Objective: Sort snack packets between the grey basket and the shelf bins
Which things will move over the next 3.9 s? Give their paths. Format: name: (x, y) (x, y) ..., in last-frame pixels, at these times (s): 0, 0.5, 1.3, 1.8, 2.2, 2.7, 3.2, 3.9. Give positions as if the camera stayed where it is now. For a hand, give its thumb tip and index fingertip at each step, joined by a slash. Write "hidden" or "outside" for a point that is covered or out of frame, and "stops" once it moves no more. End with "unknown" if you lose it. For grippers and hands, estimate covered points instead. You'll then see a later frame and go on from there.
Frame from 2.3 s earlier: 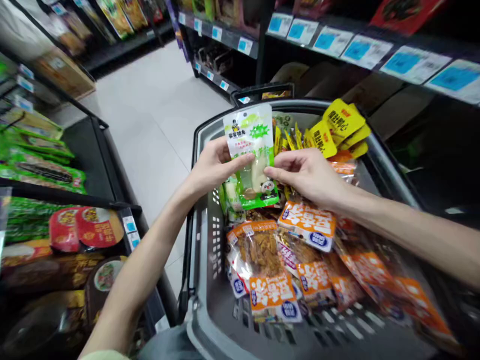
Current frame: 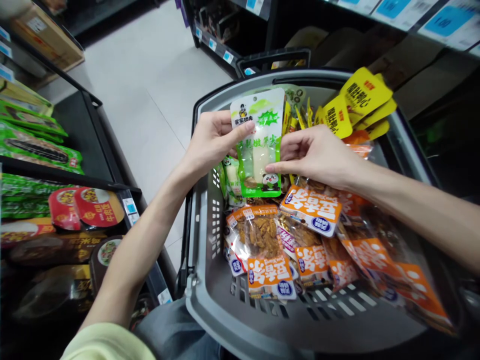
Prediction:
green and white snack packet with panda: (259, 143) (259, 147) (258, 148) (259, 149) (260, 150) (262, 153) (252, 166) (265, 169)
left hand: (261, 124)/(254, 135) (259, 125)/(253, 136) (257, 122)/(254, 131) (263, 136)/(262, 128) (265, 147)/(261, 131) (266, 140)/(265, 137) (266, 142)/(257, 150) (255, 114)/(260, 117)
right hand: (264, 171)/(285, 165) (263, 172)/(286, 169) (261, 187)/(281, 179) (260, 183)/(266, 175) (262, 164)/(256, 161) (261, 166)/(256, 161) (267, 144)/(257, 139) (273, 143)/(273, 144)

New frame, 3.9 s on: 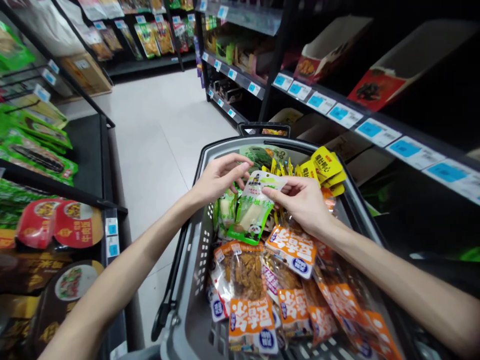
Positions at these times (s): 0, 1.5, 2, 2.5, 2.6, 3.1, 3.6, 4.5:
green and white snack packet with panda: (256, 208) (263, 169) (257, 174) (257, 185) stops
left hand: (251, 167)/(254, 167) (243, 185)/(254, 179) (252, 184)/(250, 179) (252, 196)/(262, 177) (250, 197)/(262, 177) (244, 187)/(260, 169) (247, 178)/(259, 170) (251, 184)/(259, 175)
right hand: (263, 189)/(263, 189) (288, 162)/(284, 169) (270, 180)/(271, 175) (265, 184)/(272, 183) (264, 184)/(273, 183) (265, 184)/(273, 178) stops

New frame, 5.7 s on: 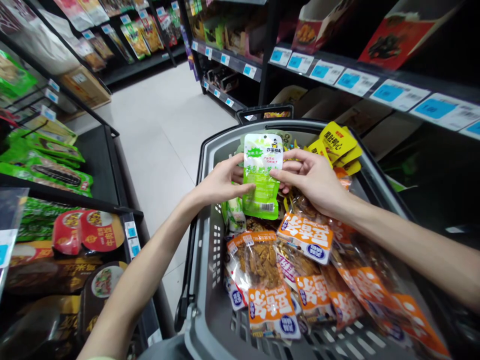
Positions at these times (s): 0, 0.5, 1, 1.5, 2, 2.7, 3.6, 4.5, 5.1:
green and white snack packet with panda: (263, 176) (259, 159) (248, 148) (290, 149) (314, 174) (332, 198) (314, 188) (315, 183) (316, 184)
left hand: (258, 188)/(265, 162) (259, 175)/(259, 151) (245, 172)/(237, 171) (271, 160)/(264, 166) (293, 180)/(284, 190) (324, 196)/(303, 209) (304, 182)/(293, 188) (308, 179)/(290, 189) (309, 168)/(288, 186)
right hand: (272, 174)/(274, 164) (272, 163)/(273, 156) (267, 153)/(264, 144) (306, 150)/(306, 166) (310, 190)/(319, 178) (361, 192)/(340, 198) (325, 191)/(316, 183) (324, 187)/(316, 176) (333, 180)/(315, 174)

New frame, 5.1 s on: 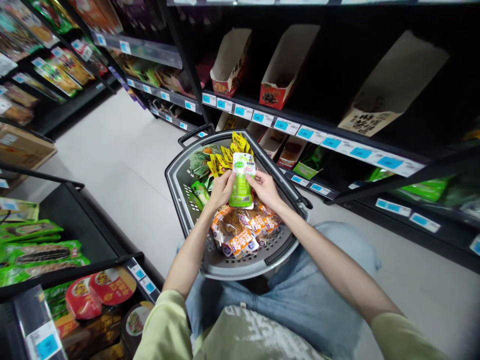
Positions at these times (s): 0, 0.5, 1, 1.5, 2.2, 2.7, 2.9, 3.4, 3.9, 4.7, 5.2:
green and white snack packet with panda: (242, 180) (242, 181) (243, 182) (243, 182) (243, 182) (234, 173) (232, 172) (233, 175) (229, 172) (237, 175) (240, 177)
left hand: (235, 174)/(231, 185) (235, 174)/(236, 184) (236, 173)/(238, 178) (236, 180)/(240, 173) (237, 185)/(241, 174) (231, 173)/(232, 164) (226, 170)/(226, 162) (229, 173)/(228, 162) (225, 171)/(224, 159) (234, 175)/(236, 164) (238, 178)/(240, 169)
right hand: (246, 177)/(242, 174) (247, 175)/(243, 175) (247, 175)/(243, 176) (247, 176)/(244, 178) (247, 175)/(242, 177) (243, 181)/(244, 182) (241, 186)/(243, 182) (240, 188)/(246, 182) (238, 193)/(244, 185) (241, 187)/(244, 183) (243, 184)/(245, 184)

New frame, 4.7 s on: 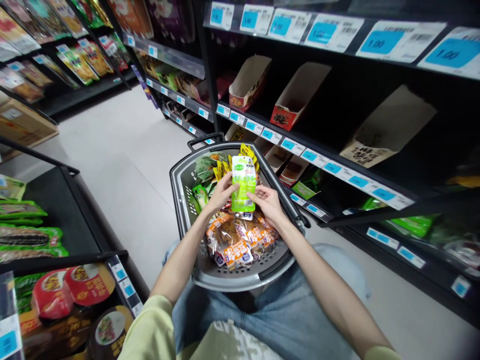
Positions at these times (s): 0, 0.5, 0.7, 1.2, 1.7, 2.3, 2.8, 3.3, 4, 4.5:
green and white snack packet with panda: (243, 184) (246, 186) (251, 182) (251, 182) (249, 183) (242, 190) (253, 187) (245, 181) (247, 187) (247, 189)
left hand: (241, 184)/(244, 173) (244, 187)/(246, 178) (245, 188)/(242, 175) (246, 187)/(242, 180) (245, 188)/(240, 180) (241, 182)/(244, 182) (247, 189)/(245, 182) (245, 184)/(243, 179) (245, 186)/(243, 188) (246, 186)/(241, 191)
right hand: (247, 195)/(248, 193) (249, 194)/(250, 193) (253, 189)/(254, 190) (253, 186)/(252, 185) (252, 187)/(250, 187) (246, 194)/(247, 196) (252, 188)/(253, 188) (254, 187)/(258, 187) (251, 190)/(253, 188) (252, 189)/(252, 191)

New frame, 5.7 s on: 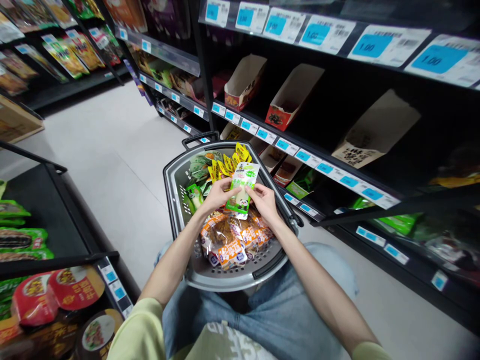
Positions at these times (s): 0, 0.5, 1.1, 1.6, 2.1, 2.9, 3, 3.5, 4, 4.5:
left hand: (243, 190)/(242, 184) (244, 191)/(242, 185) (245, 192)/(242, 186) (245, 193)/(243, 188) (244, 193)/(244, 186) (243, 194)/(239, 186) (244, 194)/(239, 186) (243, 194)/(242, 185) (246, 199)/(248, 188) (245, 203)/(245, 189)

